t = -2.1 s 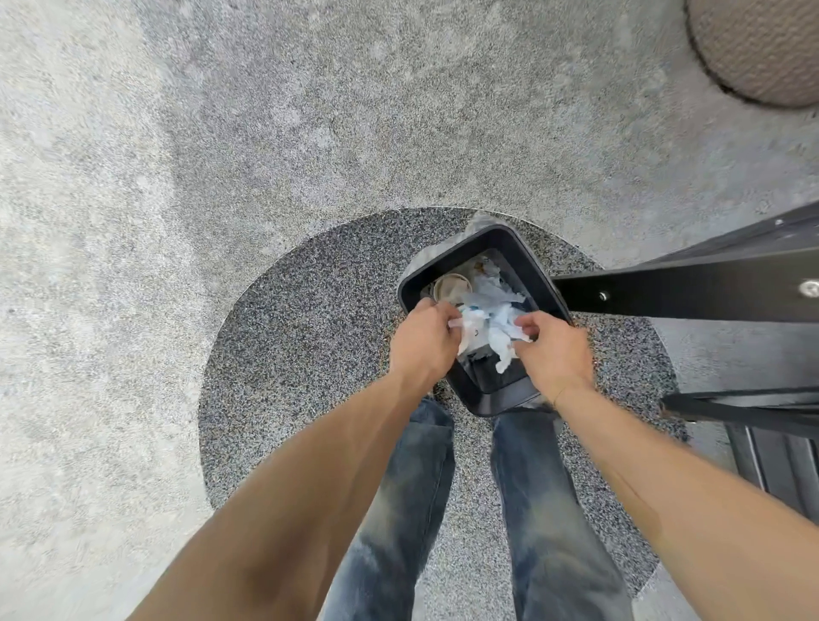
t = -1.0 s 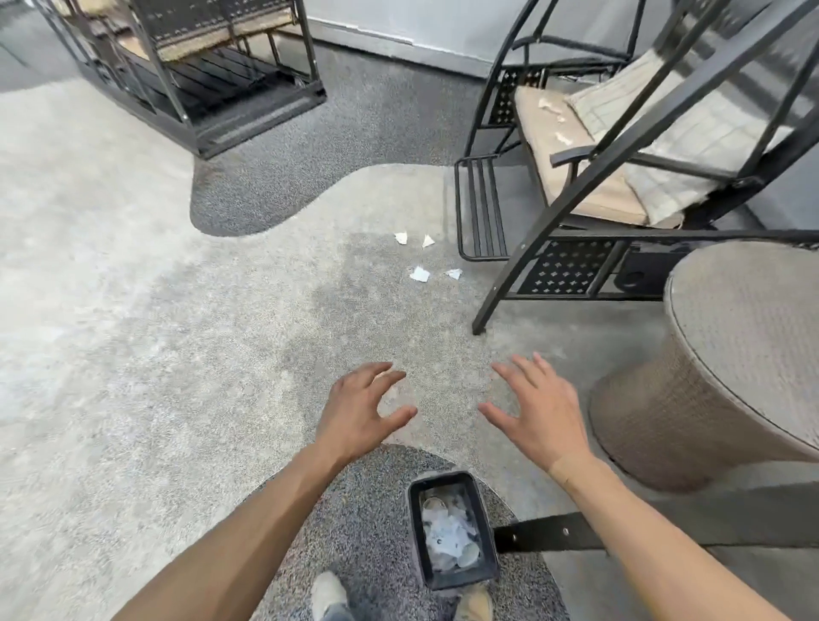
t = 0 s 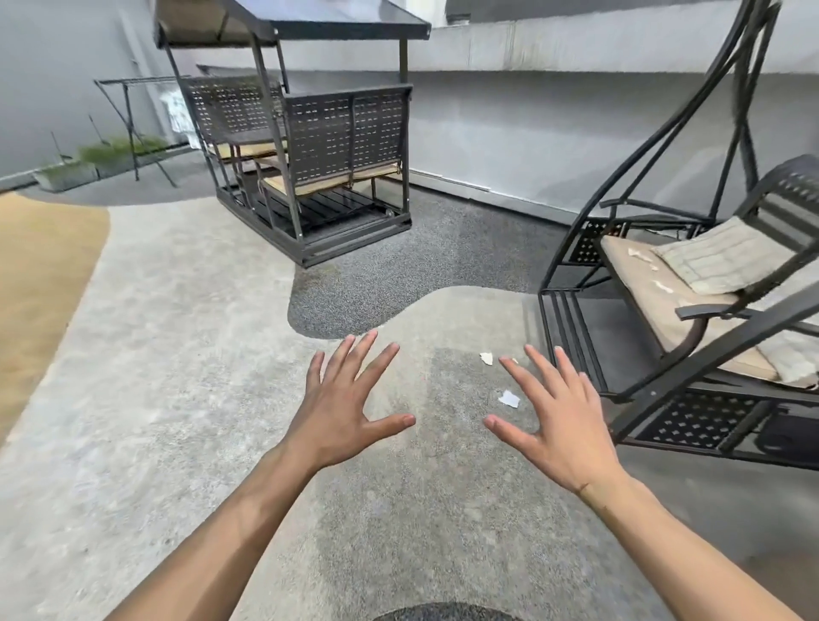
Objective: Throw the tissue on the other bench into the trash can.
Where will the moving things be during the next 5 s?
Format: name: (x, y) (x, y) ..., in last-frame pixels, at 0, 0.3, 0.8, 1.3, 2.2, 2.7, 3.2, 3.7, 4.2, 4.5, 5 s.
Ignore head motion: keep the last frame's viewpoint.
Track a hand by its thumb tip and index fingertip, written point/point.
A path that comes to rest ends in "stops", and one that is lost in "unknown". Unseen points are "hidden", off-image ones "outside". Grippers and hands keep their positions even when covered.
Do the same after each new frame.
left hand: (411, 414)/(395, 342) (448, 340)/(435, 291) (495, 263)/(482, 232) (488, 219)/(480, 199) (506, 174)/(504, 161) (529, 160)/(528, 149) (552, 154)/(558, 145) (594, 161)/(607, 156) (638, 176)/(650, 171) (643, 187)/(652, 180) (641, 213)/(653, 208)
right hand: (490, 418)/(507, 358) (511, 347)/(524, 305) (560, 269)/(570, 243) (536, 227)/(549, 211) (541, 181)/(553, 171) (557, 166)/(569, 160) (573, 160)/(590, 156) (610, 178)/(631, 175) (663, 192)/(686, 191) (669, 202)/(691, 204) (666, 230)/(683, 233)

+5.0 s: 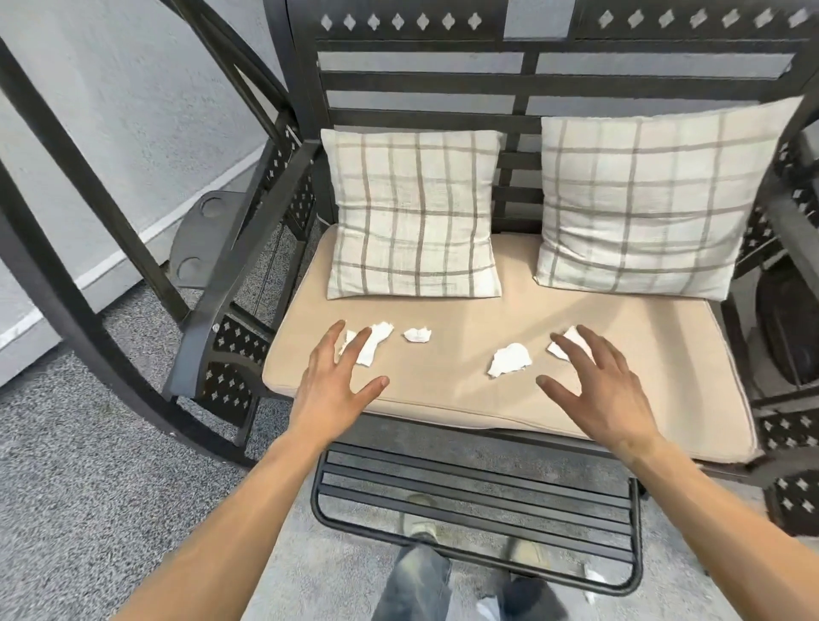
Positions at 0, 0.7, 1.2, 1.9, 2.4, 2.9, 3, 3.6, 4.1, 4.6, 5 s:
long white tissue scrap: (371, 341) (371, 341) (398, 331) hidden hidden hidden hidden outside outside hidden hidden
small white tissue scrap: (417, 335) (417, 335) (417, 335) (436, 331) (446, 347) (538, 328) (584, 326) outside outside hidden hidden
crumpled white tissue scrap: (509, 360) (509, 360) (511, 355) (548, 355) (577, 356) (707, 356) (769, 369) outside outside hidden hidden
square white tissue scrap: (568, 343) (568, 343) (568, 343) (563, 336) (583, 348) (716, 355) (783, 369) outside hidden hidden hidden
left hand: (385, 378)/(365, 329) (394, 351)/(386, 324) (400, 334)/(390, 334) (441, 344)/(428, 339) (448, 347)/(442, 348) (544, 329)/(545, 322) (584, 329)/(586, 320) outside outside unknown
right hand: (542, 378)/(557, 337) (485, 372)/(497, 349) (509, 355)/(507, 356) (557, 350)/(567, 347) (579, 359)/(584, 362) (724, 367)/(736, 365) (783, 377)/(810, 387) outside unknown

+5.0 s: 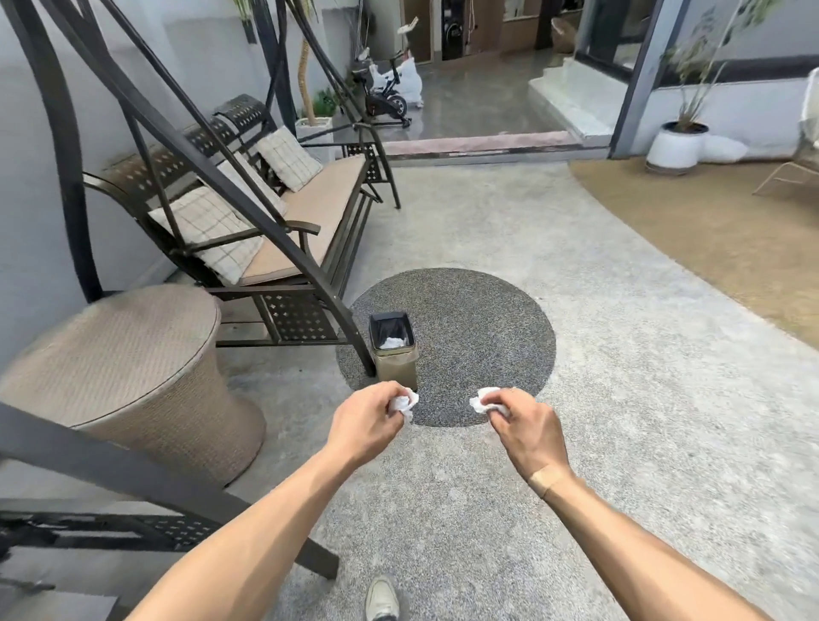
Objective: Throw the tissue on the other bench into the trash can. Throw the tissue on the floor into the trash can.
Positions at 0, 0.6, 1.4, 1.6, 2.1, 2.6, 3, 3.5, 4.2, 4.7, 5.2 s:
long white tissue scrap: (403, 405) (347, 299) (366, 236) (374, 227) (369, 251) (377, 316) (387, 332) (386, 325) hidden hidden hidden
small white tissue scrap: (403, 405) (348, 300) (366, 237) (374, 229) (369, 252) (377, 318) (388, 334) (386, 327) hidden hidden hidden
crumpled white tissue scrap: (485, 401) (405, 290) (404, 225) (409, 217) (404, 244) (402, 307) (399, 330) (394, 324) hidden hidden hidden
square white tissue scrap: (485, 401) (402, 286) (402, 220) (407, 212) (402, 238) (400, 301) (397, 324) (392, 318) hidden hidden hidden
left hand: (401, 409)/(408, 400) (346, 302)/(343, 294) (363, 238)/(364, 234) (371, 229)/(369, 228) (367, 251)/(366, 250) (374, 316)/(374, 315) (386, 332)/(383, 333) (384, 324)/(381, 323) (377, 228)/(372, 217) (421, 187)/(426, 167) (585, 220)/(619, 196)
right hand: (490, 410)/(486, 399) (406, 295)/(405, 289) (405, 229)/(404, 226) (409, 220)/(408, 218) (406, 245)/(403, 243) (404, 308)/(404, 307) (399, 331)/(401, 329) (396, 323)/(398, 319) (395, 224)/(403, 214) (444, 195)/(460, 180) (609, 244)/(651, 233)

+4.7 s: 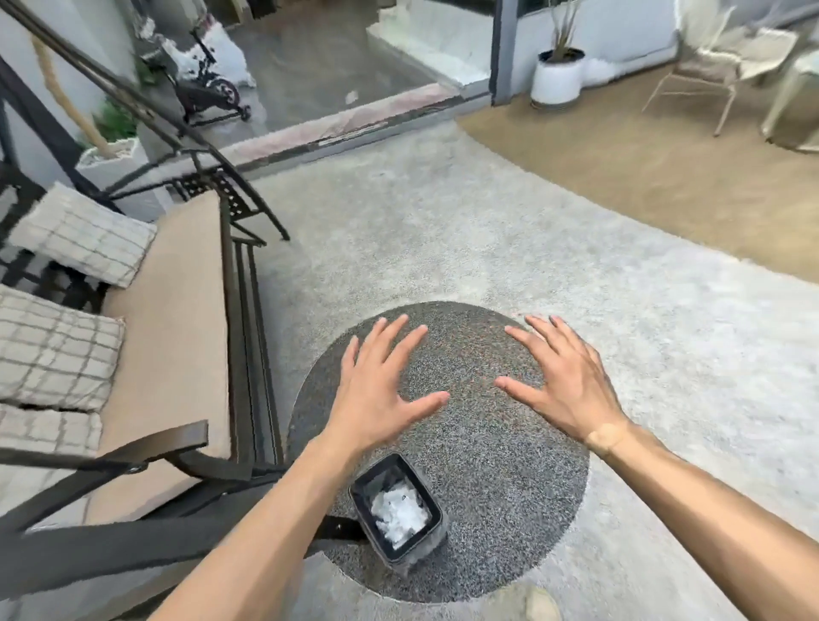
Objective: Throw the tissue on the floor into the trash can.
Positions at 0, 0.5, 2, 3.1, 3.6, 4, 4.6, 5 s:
left hand: (465, 392)/(444, 319) outside unknown
right hand: (515, 381)/(527, 325) outside unknown

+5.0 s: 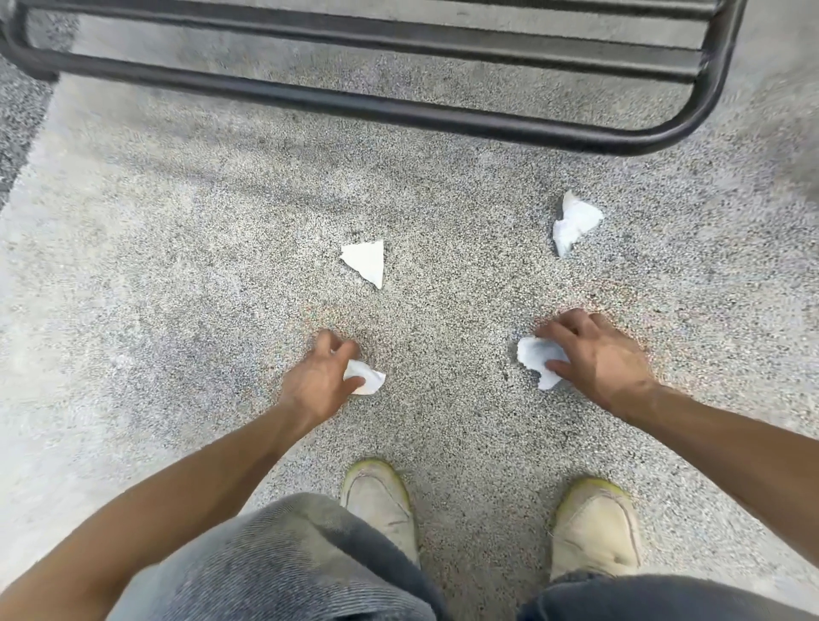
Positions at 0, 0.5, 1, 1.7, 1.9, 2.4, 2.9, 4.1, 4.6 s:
torn white tissue piece: (365, 378) (363, 276) (376, 272) (380, 268) (382, 258) (281, 49) hidden hidden hidden
triangular white tissue piece: (366, 261) (366, 261) (372, 257) (381, 267) (382, 257) (263, 16) hidden hidden hidden
large white tissue piece: (540, 360) (566, 288) (556, 253) (555, 248) (551, 243) (815, 73) hidden hidden hidden
small white tissue piece: (575, 222) (575, 222) (572, 212) (561, 234) (554, 233) outside hidden hidden hidden
left hand: (358, 375)/(353, 357) (344, 275)/(357, 265) (359, 274)/(363, 228) (372, 261)/(370, 257) (375, 251)/(370, 244) outside/(232, 2) unknown
right hand: (551, 364)/(544, 337) (576, 281)/(576, 278) (569, 243)/(566, 238) (571, 239)/(565, 234) (568, 238)/(558, 210) outside unknown

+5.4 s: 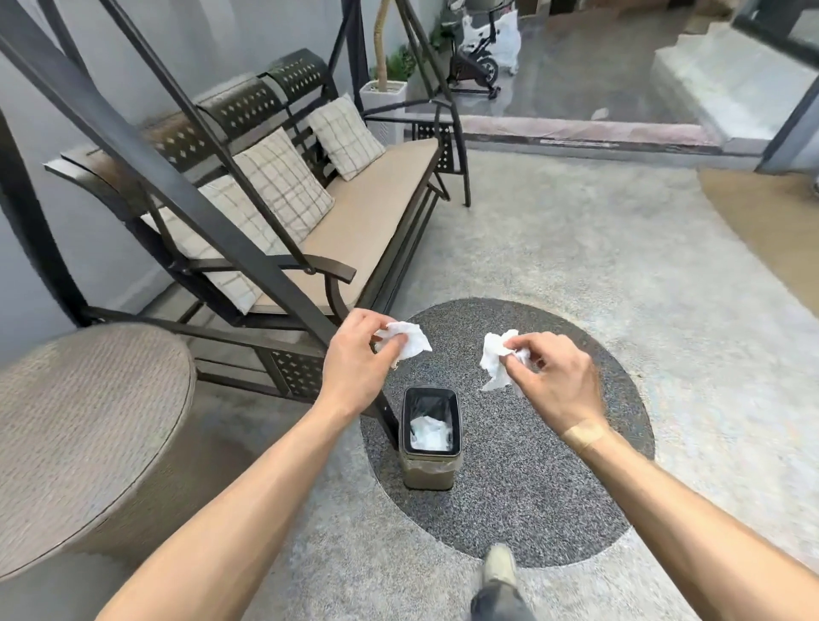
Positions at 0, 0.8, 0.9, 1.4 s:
torn white tissue piece: (406, 339) (425, 301) (424, 313) (421, 399)
triangular white tissue piece: (406, 339) (425, 301) (424, 313) (421, 399)
large white tissue piece: (500, 359) (477, 300) (471, 311) (440, 396)
small white tissue piece: (500, 353) (476, 298) (470, 309) (440, 395)
left hand: (401, 332)/(402, 329) (423, 299)/(420, 298) (420, 310)/(417, 309) (417, 394)/(415, 394)
right hand: (506, 350)/(507, 342) (476, 296)/(479, 294) (470, 307)/(473, 304) (446, 389)/(445, 389)

